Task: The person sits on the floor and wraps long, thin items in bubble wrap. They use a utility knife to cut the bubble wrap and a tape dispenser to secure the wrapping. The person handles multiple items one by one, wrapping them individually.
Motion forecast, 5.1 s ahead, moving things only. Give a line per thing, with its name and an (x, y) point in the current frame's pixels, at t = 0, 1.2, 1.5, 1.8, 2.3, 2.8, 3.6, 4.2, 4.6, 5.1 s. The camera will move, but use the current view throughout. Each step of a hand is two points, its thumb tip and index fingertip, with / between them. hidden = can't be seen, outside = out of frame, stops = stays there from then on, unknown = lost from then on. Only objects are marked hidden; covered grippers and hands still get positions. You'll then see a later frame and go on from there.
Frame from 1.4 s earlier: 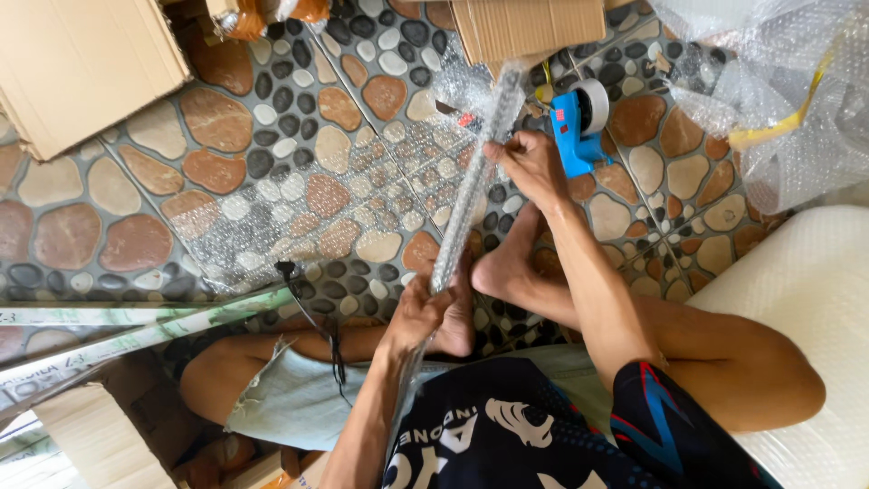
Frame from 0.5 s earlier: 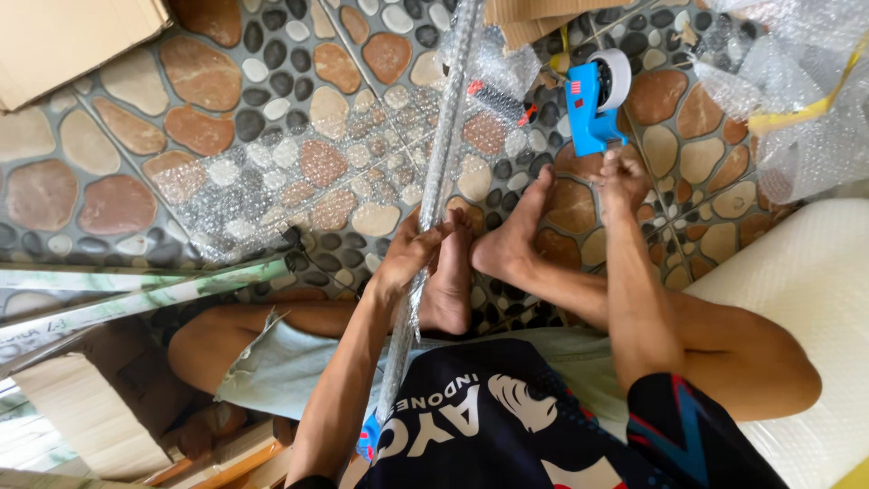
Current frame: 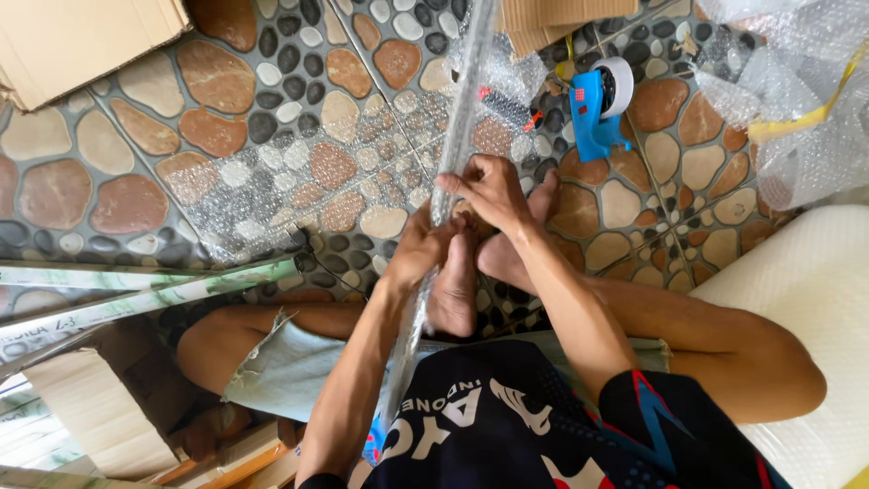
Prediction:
bubble-wrapped tube lamp with cord: (444, 197) (334, 152) (321, 184) (347, 203) (409, 171) (373, 170) (662, 64) (442, 121) (440, 157) (491, 231)
long green-white Kandila box: (48, 481) (48, 481) (48, 481) (48, 481) (48, 481) outside (290, 250) (73, 147) (18, 145) (99, 226)
left hand: (469, 227)/(467, 221) (351, 128)/(342, 128) (329, 160)/(341, 189) (335, 208)/(377, 188) (270, 283)/(257, 259) outside/(171, 476) (622, 131)/(673, 133) (282, 96)/(268, 62) (220, 73)/(205, 33) (310, 225)/(340, 211)
right hand: (442, 182)/(458, 190) (491, 219)/(496, 221) (396, 267)/(405, 240) (424, 281)/(429, 278) (481, 249)/(493, 244) (494, 254)/(507, 224) (659, 195)/(659, 165) (607, 263)/(599, 225) (594, 277)/(584, 240) (633, 249)/(610, 239)

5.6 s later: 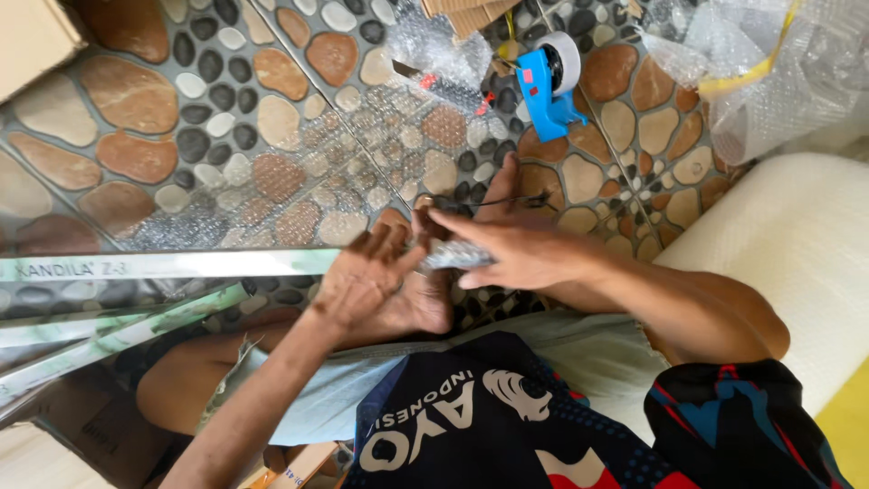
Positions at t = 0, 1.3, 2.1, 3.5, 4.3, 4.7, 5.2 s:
bubble-wrapped tube lamp with cord: (455, 255) (419, 228) (525, 241) (442, 251) (429, 265) (425, 264) (417, 308)
long green-white Kandila box: (176, 265) (157, 240) (159, 243) (168, 259) (164, 267) (156, 274) (125, 270)
left hand: (422, 288)/(417, 257) (399, 250)/(393, 230) (362, 247)/(367, 238) (395, 242)/(393, 239) (378, 249)/(378, 255) (369, 252)/(369, 255) (352, 282)/(358, 287)
right hand: (470, 287)/(443, 221) (409, 258)/(424, 205) (433, 244)/(424, 232) (457, 271)/(444, 243) (445, 262)/(440, 254) (432, 287)/(416, 239) (445, 319)/(436, 309)

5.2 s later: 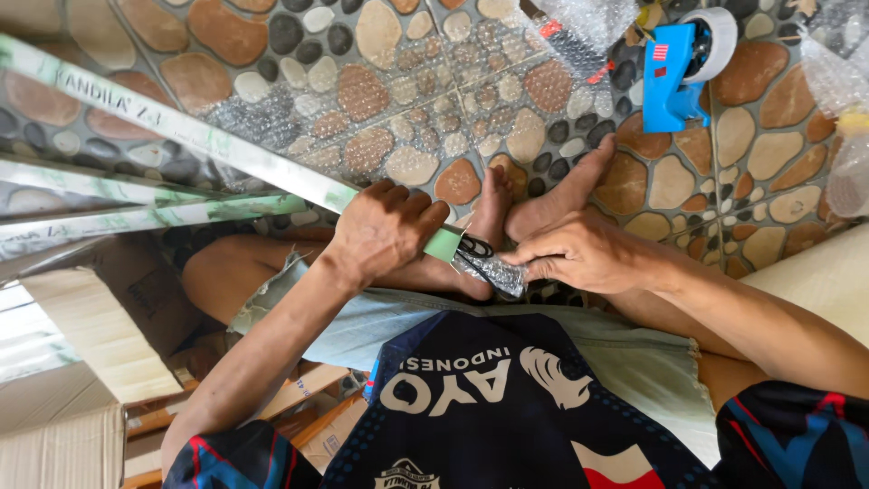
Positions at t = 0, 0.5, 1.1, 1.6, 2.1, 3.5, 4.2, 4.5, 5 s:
long green-white Kandila box: (224, 147) (243, 158) (252, 171) (251, 166) (245, 172) (213, 186) (192, 183) (146, 165) (72, 171)
red and black utility knife: (570, 45) (570, 45) (570, 45) (570, 45) (570, 45) (570, 45) (570, 45) (570, 45) (553, 40)
left hand: (438, 225)/(441, 233) (470, 245)/(461, 250) (459, 221)/(457, 226) (454, 211)/(456, 217) (457, 223)/(457, 234) (470, 316)/(434, 260) (460, 325)/(417, 259) (377, 194)/(340, 182) (377, 175)/(315, 129)
right hand: (521, 290)/(509, 278) (483, 272)/(482, 231) (523, 250)/(525, 230) (526, 263)/(547, 280) (494, 264)/(514, 273) (472, 279)/(465, 258) (444, 278)/(449, 239) (480, 139)/(488, 119) (532, 59)/(546, 24)

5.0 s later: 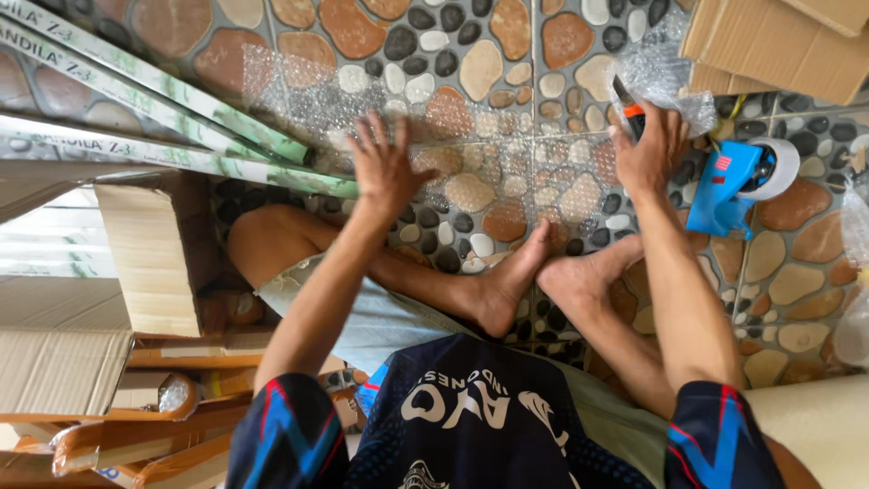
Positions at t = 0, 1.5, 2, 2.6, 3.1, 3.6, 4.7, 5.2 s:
long green-white Kandila box: hidden outside outside outside outside outside (252, 313) (273, 301)
long green-white Kandila box: hidden outside outside outside outside outside (217, 348) (258, 322)
red and black utility knife: (635, 120) hidden hidden hidden hidden hidden (787, 249) (787, 249)
left hand: (442, 186)/(400, 128) (26, 281)/(45, 258) (163, 194)/(158, 169) (175, 211)/(167, 200) (151, 246)/(149, 238) (186, 261)/(172, 204) (443, 312)/(462, 281) (456, 316)/(455, 280)
right hand: (617, 130)/(641, 104) (604, 184)/(605, 170) (588, 211)/(585, 202) (119, 320)/(104, 301) (125, 309)/(122, 266) (129, 305)/(122, 266) (489, 320)/(493, 279) (498, 320)/(495, 286)

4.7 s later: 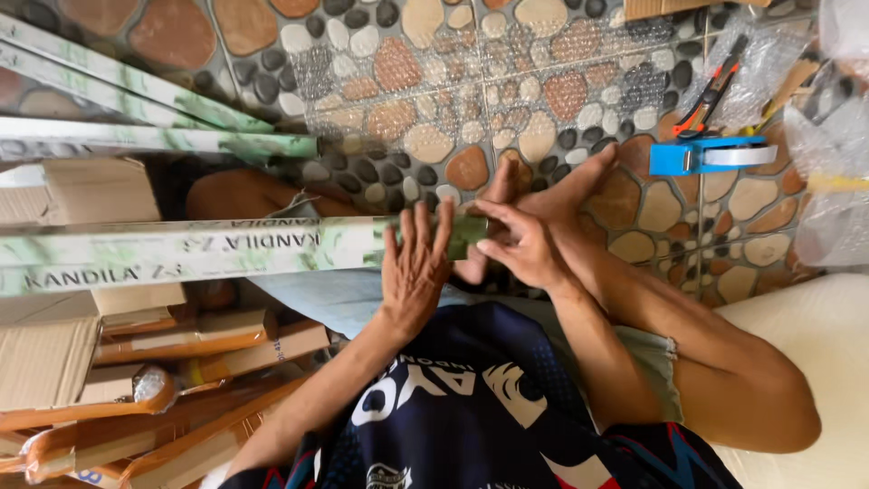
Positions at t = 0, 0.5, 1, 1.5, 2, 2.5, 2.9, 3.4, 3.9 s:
long green-white Kandila box: (238, 244) (258, 236) (263, 245) (242, 241) (240, 253) (250, 252) (262, 246) (256, 260) (232, 264)
long green-white Kandila box: (204, 269) (245, 254) (208, 276) stops
left hand: (432, 244)/(446, 203) (447, 252)/(440, 212) (442, 249)/(438, 250) (424, 253)/(424, 254) (420, 258)/(423, 254) (433, 297)/(439, 270) (444, 301)/(441, 269) (447, 294)/(433, 273) (438, 299)/(427, 286)
right hand: (478, 247)/(478, 207) (487, 246)/(481, 214) (489, 268)/(472, 245) (486, 270)/(462, 252) (481, 282)/(461, 264) (494, 286)/(461, 287) (492, 302)/(478, 258) (473, 313)/(472, 312) (452, 309)/(446, 292)

